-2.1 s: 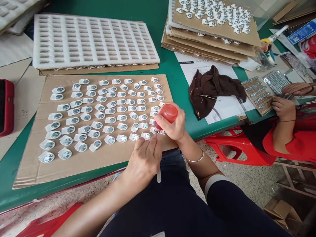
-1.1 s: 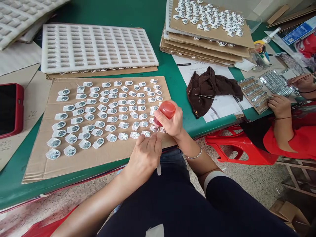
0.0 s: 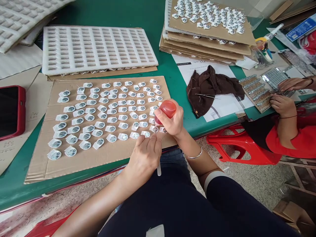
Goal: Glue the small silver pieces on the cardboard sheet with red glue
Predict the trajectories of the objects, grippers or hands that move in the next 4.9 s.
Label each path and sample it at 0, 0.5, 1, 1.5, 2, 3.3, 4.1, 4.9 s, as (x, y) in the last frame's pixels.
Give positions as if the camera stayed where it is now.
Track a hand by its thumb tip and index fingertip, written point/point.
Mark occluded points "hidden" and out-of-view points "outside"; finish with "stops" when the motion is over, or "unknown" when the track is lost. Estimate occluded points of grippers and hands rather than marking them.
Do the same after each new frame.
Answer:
red glue squeeze bottle: (166, 111) (167, 112) (166, 115) (182, 128) (178, 126) stops
metal tweezers: (158, 155) (156, 155) (147, 149) (141, 122) (138, 122) stops
left hand: (155, 146)/(161, 139) (154, 146)/(161, 140) (150, 140)/(158, 139) (151, 127)/(152, 130) (150, 128)/(151, 129) stops
right hand: (155, 111)/(160, 110) (155, 113)/(162, 111) (152, 118)/(159, 113) (172, 127)/(176, 122) (168, 125)/(171, 122) (167, 125)/(172, 122) (166, 126)/(170, 124) (166, 127)/(169, 123)

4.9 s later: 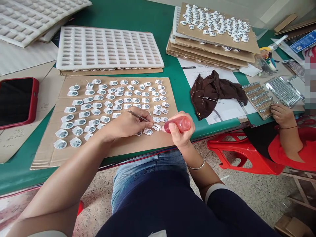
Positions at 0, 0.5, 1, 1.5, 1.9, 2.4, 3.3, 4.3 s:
red glue squeeze bottle: (179, 124) (178, 125) (176, 126) (189, 116) (203, 84) (184, 79) (174, 87) (161, 98)
metal tweezers: (141, 118) (141, 118) (141, 118) (141, 118) (131, 103) (140, 120) (148, 134) (154, 142)
left hand: (153, 125)/(152, 126) (153, 125)/(153, 126) (153, 125)/(152, 126) (153, 124)/(153, 125) (151, 107)/(149, 106) (153, 120)/(155, 118) (153, 126)/(157, 127) (159, 130)/(159, 131)
right hand: (170, 124)/(173, 121) (168, 125)/(171, 122) (166, 126)/(169, 123) (195, 111)/(186, 111) (215, 71)/(200, 77) (190, 66)/(178, 79) (168, 79)/(166, 87) (150, 102)/(155, 101)

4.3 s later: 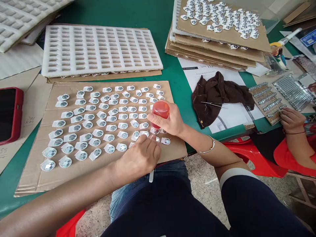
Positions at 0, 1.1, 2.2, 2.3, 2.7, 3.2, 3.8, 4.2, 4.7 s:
red glue squeeze bottle: (160, 113) (160, 110) (162, 108) (162, 108) (162, 109) (169, 120) (186, 137) (182, 136) (182, 135)
metal tweezers: (153, 161) (153, 161) (152, 159) (151, 159) (144, 152) (141, 131) (138, 128) stops
left hand: (158, 148)/(158, 147) (156, 147)/(155, 147) (154, 147)/(154, 148) (153, 146)/(154, 148) (151, 143)/(155, 145) (149, 133)/(148, 139) (149, 131)/(149, 134) stops
right hand: (147, 119)/(153, 116) (147, 115)/(153, 112) (148, 112)/(155, 110) (148, 112)/(155, 110) (148, 115)/(155, 111) (154, 132)/(162, 122) (176, 135)/(180, 131) (171, 134)/(176, 131) (171, 133)/(176, 130)

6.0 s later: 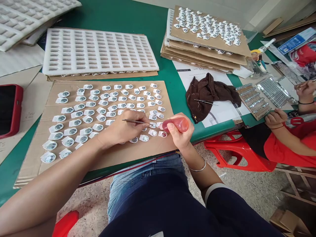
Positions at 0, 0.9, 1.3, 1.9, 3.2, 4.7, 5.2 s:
red glue squeeze bottle: (176, 125) (175, 125) (173, 126) (202, 70) (178, 81) (160, 99) (160, 99)
metal tweezers: (137, 122) (137, 122) (137, 122) (134, 106) (144, 129) (154, 140) (154, 140)
left hand: (146, 124)/(147, 127) (147, 124)/(148, 128) (147, 124)/(149, 127) (149, 109)/(148, 109) (151, 123)/(154, 125) (156, 129)/(155, 132) (156, 129)/(155, 132)
right hand: (168, 123)/(170, 123) (166, 125)/(169, 123) (164, 126)/(168, 121) (207, 56)/(194, 69) (174, 71)/(168, 82) (148, 102)/(156, 104) (149, 102)/(156, 104)

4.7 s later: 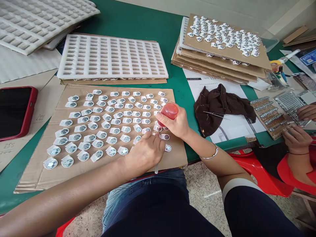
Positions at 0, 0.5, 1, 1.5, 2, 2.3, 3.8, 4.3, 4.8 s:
red glue squeeze bottle: (168, 113) (168, 113) (168, 112) (168, 111) (169, 109) (171, 108) (188, 128) (183, 126) (181, 127)
metal tweezers: (157, 155) (158, 155) (157, 155) (158, 154) (157, 154) (151, 150) (148, 124) stops
left hand: (161, 144)/(159, 145) (161, 144)/(159, 146) (161, 143)/(159, 145) (159, 143)/(159, 146) (158, 144)/(158, 145) (153, 140)/(155, 144) (155, 128)/(156, 130) stops
right hand: (156, 115)/(163, 117) (156, 115)/(163, 117) (156, 115)/(164, 116) (155, 113)/(164, 115) (157, 111)/(165, 113) (158, 110)/(165, 112) (176, 125)/(181, 124) (172, 124)/(177, 123) (169, 125)/(174, 124)

